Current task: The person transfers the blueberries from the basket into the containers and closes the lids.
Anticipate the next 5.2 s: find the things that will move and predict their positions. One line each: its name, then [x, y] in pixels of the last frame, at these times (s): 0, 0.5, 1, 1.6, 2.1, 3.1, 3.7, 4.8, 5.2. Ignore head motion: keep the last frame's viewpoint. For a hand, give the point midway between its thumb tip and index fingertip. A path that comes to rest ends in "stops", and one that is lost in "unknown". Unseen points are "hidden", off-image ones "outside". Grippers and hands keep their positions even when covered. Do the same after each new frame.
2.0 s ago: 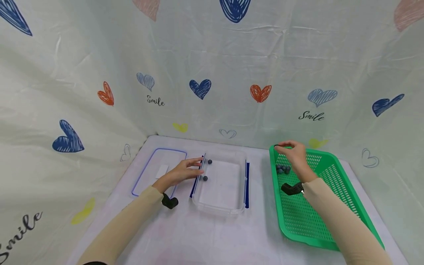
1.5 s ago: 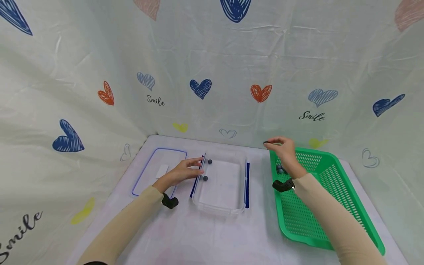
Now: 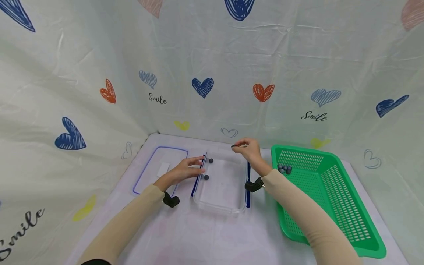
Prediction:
blueberry: [233, 146] [228, 149] [224, 151] [220, 154] [209, 169] stops
right hand: [232, 148] [227, 151] [223, 153] [220, 155] [219, 155] [232, 145] [247, 140] [275, 141] [282, 145]

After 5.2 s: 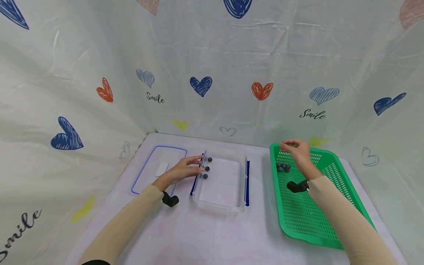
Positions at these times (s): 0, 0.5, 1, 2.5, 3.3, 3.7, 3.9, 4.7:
blueberry: hidden hidden [287, 170] [287, 170] [286, 170] [287, 169] [288, 167] [284, 158]
right hand: [281, 144] [288, 152] [291, 159] [288, 171] [287, 172] [287, 170] [288, 168] [285, 159]

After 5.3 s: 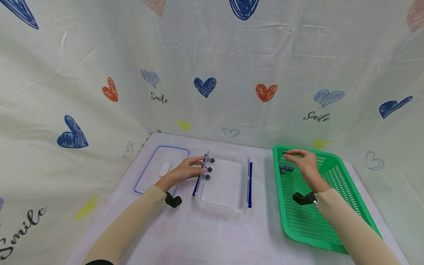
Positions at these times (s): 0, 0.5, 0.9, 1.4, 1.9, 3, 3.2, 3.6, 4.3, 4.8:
blueberry: [284, 154] [276, 151] [268, 148] [253, 147] [241, 147] [224, 153] [222, 154] [220, 155] [239, 163] [239, 163]
right hand: [285, 155] [277, 152] [269, 149] [253, 148] [241, 148] [223, 154] [221, 155] [218, 157] [221, 153] [233, 147]

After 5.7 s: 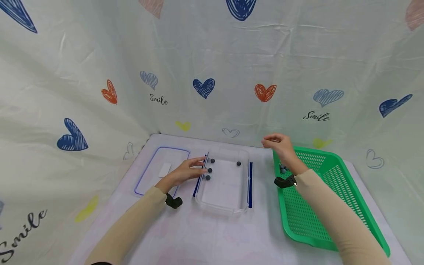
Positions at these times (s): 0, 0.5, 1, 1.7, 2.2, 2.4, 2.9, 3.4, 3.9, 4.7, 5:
blueberry: hidden [283, 171] [283, 171] [283, 171] [283, 171] [283, 171] [283, 171] [283, 170] [285, 170] [290, 167] [292, 164]
right hand: [262, 140] [277, 143] [284, 151] [285, 163] [285, 167] [285, 169] [284, 170] [284, 171] [285, 170] [291, 166] [293, 163]

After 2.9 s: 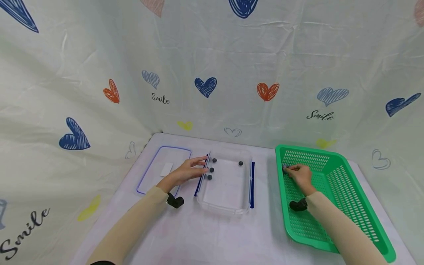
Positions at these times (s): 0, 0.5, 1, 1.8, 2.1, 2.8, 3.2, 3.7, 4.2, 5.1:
blueberry: [286, 171] [286, 171] [288, 170] [292, 167] [295, 164] [294, 159] [292, 156] [287, 153] [276, 150] [258, 148]
right hand: [286, 171] [287, 171] [288, 170] [294, 166] [296, 163] [296, 157] [294, 154] [289, 151] [278, 148] [258, 146]

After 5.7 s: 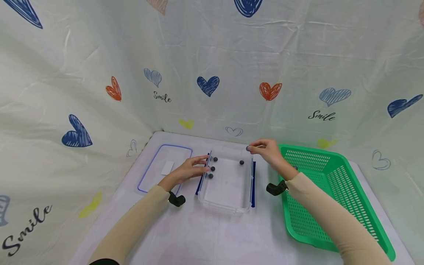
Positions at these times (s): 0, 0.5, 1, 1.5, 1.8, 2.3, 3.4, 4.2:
blueberry: [248, 149] [242, 151] [239, 155] [237, 158] [230, 172] stops
right hand: [248, 147] [242, 150] [238, 154] [237, 157] [238, 156] [245, 153] [280, 150] [287, 162]

